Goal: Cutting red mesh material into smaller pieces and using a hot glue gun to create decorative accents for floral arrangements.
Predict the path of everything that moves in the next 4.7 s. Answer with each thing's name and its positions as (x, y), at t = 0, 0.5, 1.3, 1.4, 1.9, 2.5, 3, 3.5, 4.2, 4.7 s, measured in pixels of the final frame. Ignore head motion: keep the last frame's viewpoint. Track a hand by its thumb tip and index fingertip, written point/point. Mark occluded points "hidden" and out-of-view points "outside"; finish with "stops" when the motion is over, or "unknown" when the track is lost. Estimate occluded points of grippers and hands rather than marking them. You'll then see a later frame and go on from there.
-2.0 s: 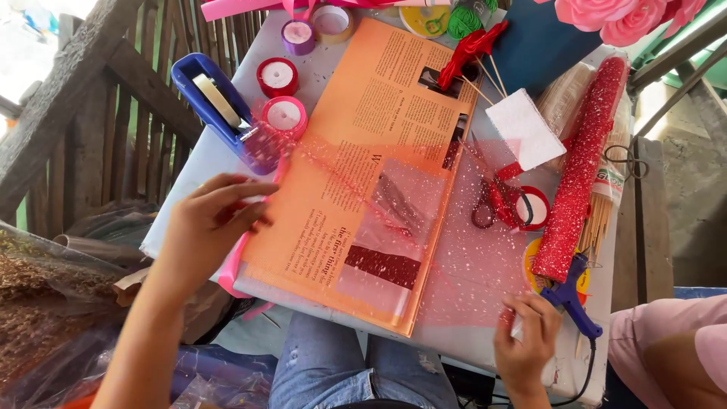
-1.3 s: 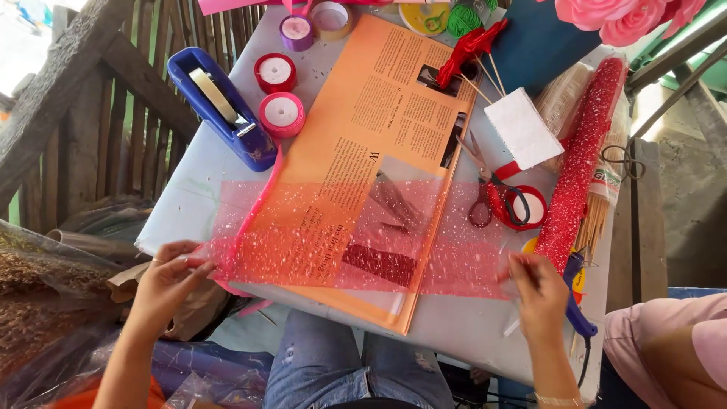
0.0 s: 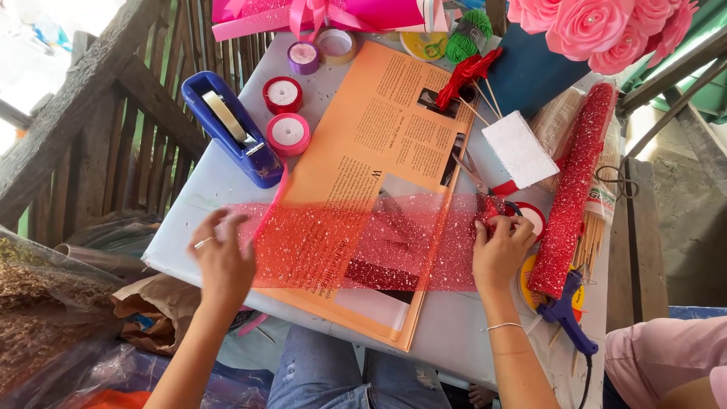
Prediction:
red speckled mesh sheet: (358, 244) (388, 258) (391, 216) (387, 208) (388, 214) (393, 195) (395, 198) (392, 194) (386, 194) (383, 193)
left hand: (253, 243)/(248, 221) (342, 236)/(345, 243) (352, 223)/(354, 211) (346, 212)/(346, 200) (359, 230)/(361, 214) (361, 135)/(361, 123) (366, 117)/(352, 133) (344, 133)/(345, 92) (345, 128)/(352, 113) (395, 169)/(400, 136)
right hand: (481, 221)/(494, 222) (505, 192)/(517, 183) (390, 265)/(406, 228) (372, 294)/(393, 247) (426, 298)/(431, 258) (366, 312)/(366, 277) (364, 316)/(364, 280) (367, 314)/(366, 280) (378, 300)/(377, 265) (383, 291)/(379, 265)

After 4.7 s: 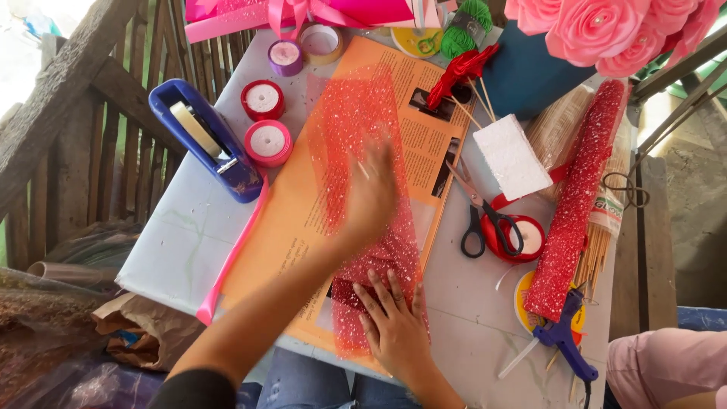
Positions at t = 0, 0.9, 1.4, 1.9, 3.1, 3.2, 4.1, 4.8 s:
red speckled mesh sheet: (363, 210) (373, 215) (370, 193) (368, 203) (353, 191) (355, 189) (362, 189) (361, 202)
black-handled scissors: (482, 214) (482, 214) (482, 214) (482, 214) outside outside (408, 361) (410, 335)
left hand: (378, 182)/(382, 148) (405, 121)/(406, 92) (428, 199)/(422, 163) (406, 341)/(384, 272) (378, 299)/(376, 252) (379, 300)/(376, 252) (375, 300)/(378, 258) (376, 328)/(380, 276)
right hand: (362, 317)/(358, 290) (393, 186)/(408, 160) (401, 294)/(414, 264) (401, 289)/(407, 240) outside outside (425, 370)/(392, 403) (427, 340)/(388, 372)

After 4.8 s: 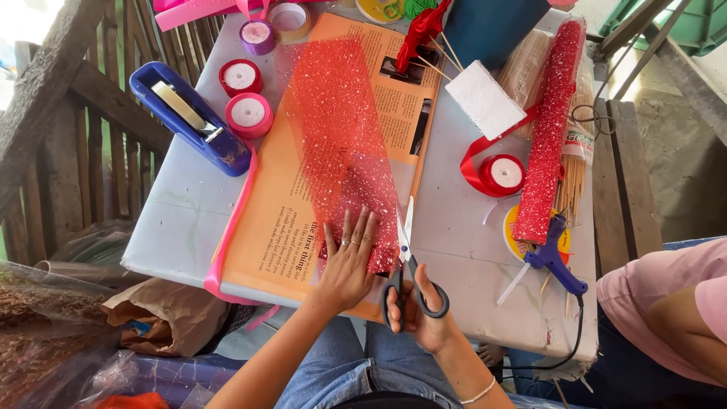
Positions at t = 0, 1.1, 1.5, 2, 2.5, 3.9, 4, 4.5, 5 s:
red speckled mesh sheet: (344, 150) (344, 177) (343, 189) (347, 185) (348, 185) (344, 173) (343, 168) (346, 172) (351, 188)
black-handled scissors: (407, 261) (399, 247) (398, 254) (396, 252) (396, 250) (391, 104) (393, 85) (420, 140) (441, 163)
left hand: (376, 267)/(372, 216) (372, 299)/(371, 248) (369, 315)/(368, 257) (372, 220)/(366, 188) (372, 219)/(359, 186) (377, 220)/(359, 182) (377, 220)/(359, 181) (376, 222)/(357, 184) (370, 224)/(369, 201)
right hand: (423, 263)/(392, 300) (418, 250)/(377, 276) (413, 256)/(386, 292) (411, 256)/(375, 286) (407, 256)/(388, 289) (401, 89)/(383, 128) (401, 68)/(382, 110) (410, 161)/(432, 170) (417, 299)/(376, 281)

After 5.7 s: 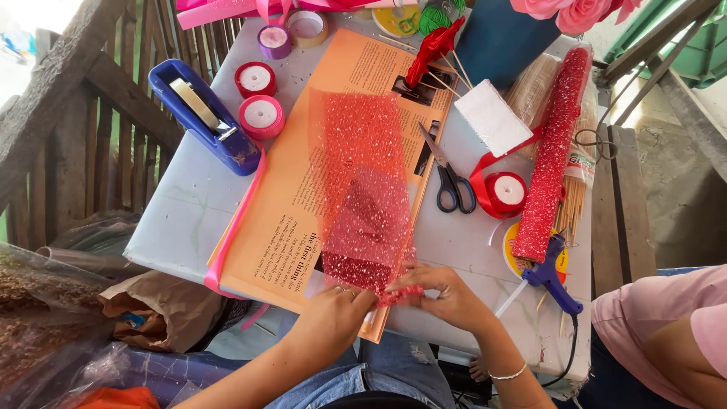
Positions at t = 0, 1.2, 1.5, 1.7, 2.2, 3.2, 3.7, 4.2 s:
red speckled mesh sheet: (363, 199) (357, 231) (357, 229) (359, 230) (345, 195) (327, 198) stops
black-handled scissors: (448, 175) (448, 175) (448, 175) (448, 175) (448, 175) (448, 175) (449, 190) (389, 303)
left hand: (372, 307)/(364, 310) (350, 168)/(344, 164) (351, 170)/(345, 163) (349, 172)/(339, 161) (289, 167)/(279, 170) (391, 263)/(380, 194) (368, 231)/(374, 183) (386, 223)/(374, 183)
right hand: (402, 305)/(388, 286) (402, 251)/(406, 261) (399, 255)/(405, 258) (396, 256)/(410, 250) (328, 194)/(331, 170) (380, 225)/(389, 188) (445, 212)/(458, 211) (413, 322)/(376, 351)

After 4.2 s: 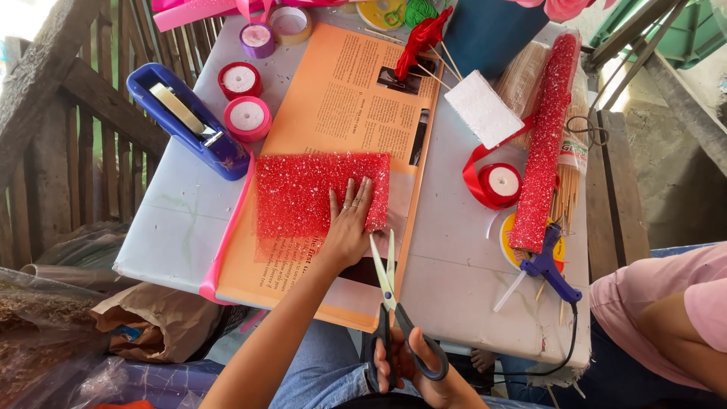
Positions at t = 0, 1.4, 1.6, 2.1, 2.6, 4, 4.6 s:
red speckled mesh sheet: (320, 197) (323, 195) (325, 197) (325, 195) (328, 197) (345, 227) (347, 137)
red speckled mesh piece: hidden hidden hidden hidden hidden (404, 222) outside
black-handled scissors: (391, 304) (400, 262) (403, 261) (399, 227) (423, 179) (440, 188) (440, 188)
left hand: (383, 223)/(369, 182) (378, 226)/(370, 184) (382, 228)/(373, 185) (366, 241)/(376, 183) (366, 243)/(381, 189) (355, 216)/(387, 175) (332, 235)/(377, 206)
right hand: (416, 323)/(380, 353) (422, 274)/(391, 300) (425, 270)/(391, 300) (410, 226)/(383, 251) (418, 177)/(403, 202) (421, 224)/(423, 225) (720, 99)/(721, 93)

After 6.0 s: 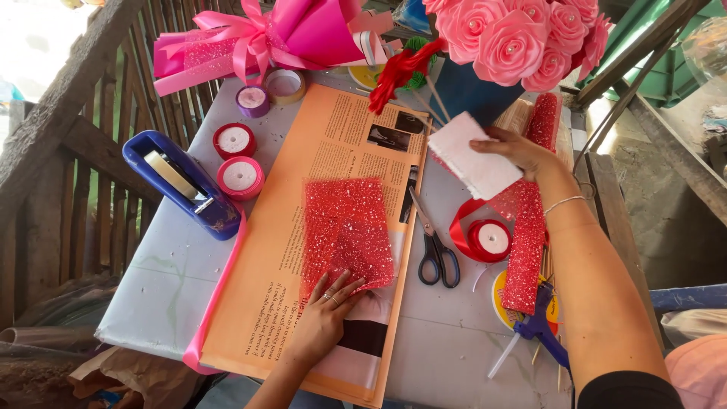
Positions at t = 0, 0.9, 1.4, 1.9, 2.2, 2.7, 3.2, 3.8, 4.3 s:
red speckled mesh sheet: (346, 233) (344, 236) (361, 233) (361, 235) (361, 236) (354, 248) (325, 253) stops
white foam block with red roses on sticks: (474, 157) (488, 164) stops
left hand: (333, 304)/(366, 288) (345, 307)/(362, 295) (360, 227)/(368, 212) (360, 219)/(357, 215) (358, 219)/(357, 211) (346, 229)/(348, 221) (303, 259)/(297, 240) (344, 342)/(340, 253) (319, 296)/(338, 246)
right hand: (471, 146)/(475, 135) (391, 304)/(358, 268) (390, 257)/(396, 264) (385, 245)/(404, 239) (383, 244)/(401, 235) (381, 250)/(399, 236) (327, 268)/(337, 238) (341, 277)/(355, 236) (429, 270)/(442, 259)

